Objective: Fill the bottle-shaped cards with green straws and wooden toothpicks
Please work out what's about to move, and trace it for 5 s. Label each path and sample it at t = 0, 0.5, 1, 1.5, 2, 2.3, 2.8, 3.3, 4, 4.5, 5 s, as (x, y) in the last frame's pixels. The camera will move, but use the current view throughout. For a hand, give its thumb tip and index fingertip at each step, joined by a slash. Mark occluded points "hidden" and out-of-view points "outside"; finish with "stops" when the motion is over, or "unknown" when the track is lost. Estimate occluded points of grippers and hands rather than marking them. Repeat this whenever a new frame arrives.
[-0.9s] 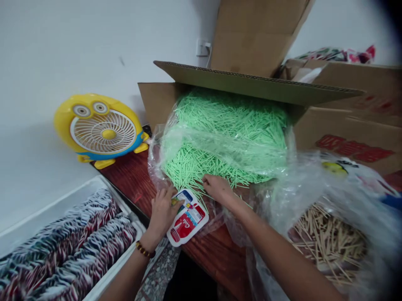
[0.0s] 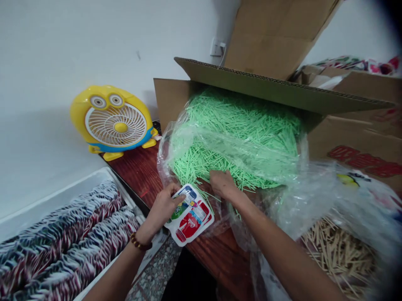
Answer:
bottle-shaped Sprite and Cola card: (188, 215) (188, 213) (193, 211) (194, 215) (199, 225) (195, 217) (193, 211) (218, 240) (260, 274) (262, 258) (261, 243)
small bunch of green straws: hidden (230, 190) (240, 194) (242, 198) (251, 199) (251, 201) (254, 204) (273, 206) (285, 225) (278, 218) (259, 217)
left hand: (185, 195)/(182, 196) (188, 195)/(183, 197) (193, 195)/(187, 197) (192, 197)/(189, 196) (197, 204)/(194, 204) (193, 198)/(188, 207) (190, 191)/(189, 191) (217, 213)/(211, 214) (254, 234)/(241, 244) (254, 226)/(250, 230) (250, 209)/(249, 212)
right hand: (213, 180)/(210, 180) (226, 182)/(227, 184) (239, 193)/(236, 191) (239, 198)/(237, 195) (248, 196)/(241, 195) (250, 197)/(242, 198) (251, 198)/(245, 201) (277, 198)/(275, 196) (290, 218)/(278, 213) (299, 211)/(283, 202) (273, 224)/(262, 199)

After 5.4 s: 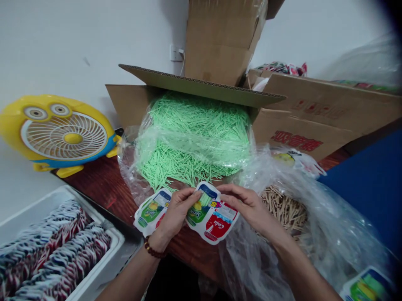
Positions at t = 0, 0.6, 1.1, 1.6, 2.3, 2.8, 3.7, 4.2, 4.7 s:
bottle-shaped Sprite and Cola card: (212, 214) (226, 222) (236, 228) (242, 239) (243, 258) (242, 264) (243, 257) (237, 256) (238, 260)
small bunch of green straws: (204, 201) (215, 206) (226, 213) (231, 221) (233, 240) (233, 245) (232, 237) (226, 236) (227, 238)
small bunch of wooden toothpicks: hidden hidden hidden hidden hidden hidden hidden (292, 206) (277, 214)
left hand: (202, 194)/(204, 196) (219, 213)/(220, 209) (231, 223)/(231, 219) (239, 233)/(235, 227) (254, 252)/(244, 242) (251, 256)/(243, 259) (251, 246)/(241, 252) (244, 244)/(238, 247) (247, 247)/(240, 248)
right hand: (223, 198)/(214, 193) (231, 208)/(224, 199) (239, 217)/(236, 219) (247, 224)/(242, 226) (253, 240)/(254, 245) (255, 246)/(258, 256) (290, 210)/(282, 207) (288, 202)/(285, 209) (275, 212)/(269, 211)

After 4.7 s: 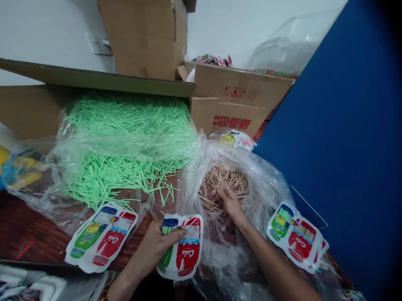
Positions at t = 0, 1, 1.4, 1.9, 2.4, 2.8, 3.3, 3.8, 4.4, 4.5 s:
bottle-shaped Sprite and Cola card: (180, 246) (189, 242) (198, 244) (201, 241) (205, 229) (208, 215) (211, 210) (217, 212) (231, 219) (232, 220)
small bunch of green straws: (169, 230) (179, 224) (187, 223) (188, 221) (193, 210) (196, 201) (196, 195) (202, 199) (215, 204) (215, 205)
small bunch of wooden toothpicks: (220, 189) (227, 186) (224, 197) (223, 201) (218, 214) (219, 207) (222, 199) (228, 202) (244, 208) (246, 210)
left hand: (186, 231)/(184, 234) (196, 228)/(191, 234) (205, 228)/(202, 231) (209, 227)/(208, 223) (212, 216)/(210, 213) (215, 205)/(213, 209) (217, 198)/(215, 199) (223, 206)/(216, 201) (238, 211)/(232, 207) (240, 215)/(234, 208)
right hand: (218, 189)/(215, 189) (228, 181)/(226, 180) (226, 191)/(223, 189) (222, 198)/(218, 193) (224, 188)/(213, 191) (224, 190)/(213, 193) (225, 202)/(220, 189) (227, 209)/(222, 195) (247, 219)/(237, 205) (250, 220)/(239, 205)

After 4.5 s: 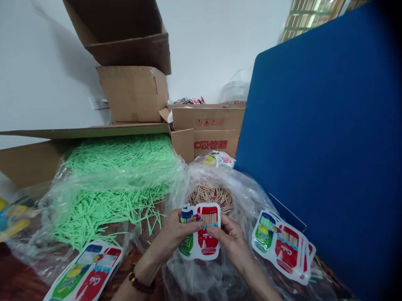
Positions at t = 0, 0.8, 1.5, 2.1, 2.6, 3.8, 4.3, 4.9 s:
bottle-shaped Sprite and Cola card: (200, 232) (196, 235) (195, 238) (194, 245) (247, 238) (278, 240) stops
bottle-shaped Sprite and Cola card: (85, 273) (85, 273) (85, 273) (85, 273) (85, 273) (87, 278) (95, 280) (96, 280)
small bunch of green straws: (186, 220) (180, 227) (178, 229) (179, 236) (232, 229) (263, 227) stops
small bunch of wooden toothpicks: (209, 219) (203, 224) (202, 225) (204, 235) (263, 236) (282, 239) stops
left hand: (205, 224)/(203, 221) (200, 236)/(199, 227) (197, 242)/(194, 233) (196, 254)/(192, 249) (206, 254)/(206, 255) (67, 289)/(73, 283) (77, 267)/(74, 260) (69, 267)/(72, 266)
right hand: (210, 226)/(206, 216) (202, 239)/(198, 226) (196, 248)/(196, 232) (196, 261)/(196, 244) (259, 245)/(257, 234) (154, 248)/(153, 251) (149, 227)/(149, 227) (116, 215)/(115, 218)

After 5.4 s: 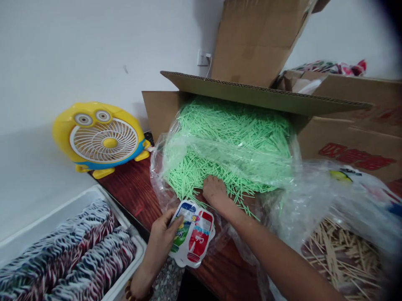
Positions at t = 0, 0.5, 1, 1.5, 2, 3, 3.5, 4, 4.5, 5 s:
bottle-shaped Sprite and Cola card: (191, 233) (190, 229) (206, 241) (223, 278) outside outside outside outside outside outside
small bunch of green straws: hidden (219, 185) (249, 206) (248, 221) (287, 239) (324, 294) (304, 294) (284, 292) (270, 286) (275, 288)
left hand: (183, 217)/(184, 215) (182, 216)/(182, 216) (192, 224)/(188, 215) (203, 247)/(199, 235) (249, 287)/(237, 289) (271, 299)/outside (270, 283)/(263, 288) (260, 273)/(255, 282) (258, 267)/(254, 273) (262, 266)/(259, 274)
right hand: (208, 185)/(206, 185) (219, 189)/(217, 191) (246, 207)/(241, 206) (248, 215)/(242, 217) (288, 234)/(283, 227) (335, 290)/(317, 271) (316, 276)/(293, 258) (297, 269)/(292, 270) (300, 278)/(290, 285) (310, 283)/(286, 277)

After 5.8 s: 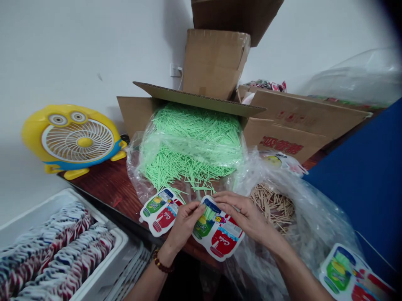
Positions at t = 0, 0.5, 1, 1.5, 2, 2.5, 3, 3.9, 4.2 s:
bottle-shaped Sprite and Cola card: (217, 227) (213, 220) (217, 224) (220, 226) (224, 229) (223, 235) (219, 236) (213, 228) (207, 222)
small bunch of green straws: (209, 213) (207, 210) (210, 210) (210, 212) (215, 215) (214, 219) (210, 222) (204, 213) (201, 210)
left hand: (206, 207)/(206, 215) (211, 218)/(212, 213) (213, 218)/(213, 214) (214, 221)/(214, 216) (217, 222)/(217, 223) (215, 224)/(218, 225) (212, 228)/(213, 230) (206, 221)/(207, 218) (204, 218)/(204, 212)
right hand: (220, 207)/(211, 205) (220, 206)/(214, 206) (221, 208)/(216, 206) (222, 206)/(217, 201) (222, 201)/(221, 208) (217, 207)/(218, 214) (215, 213)/(214, 218) (215, 172)/(215, 175) (208, 205)/(208, 202)

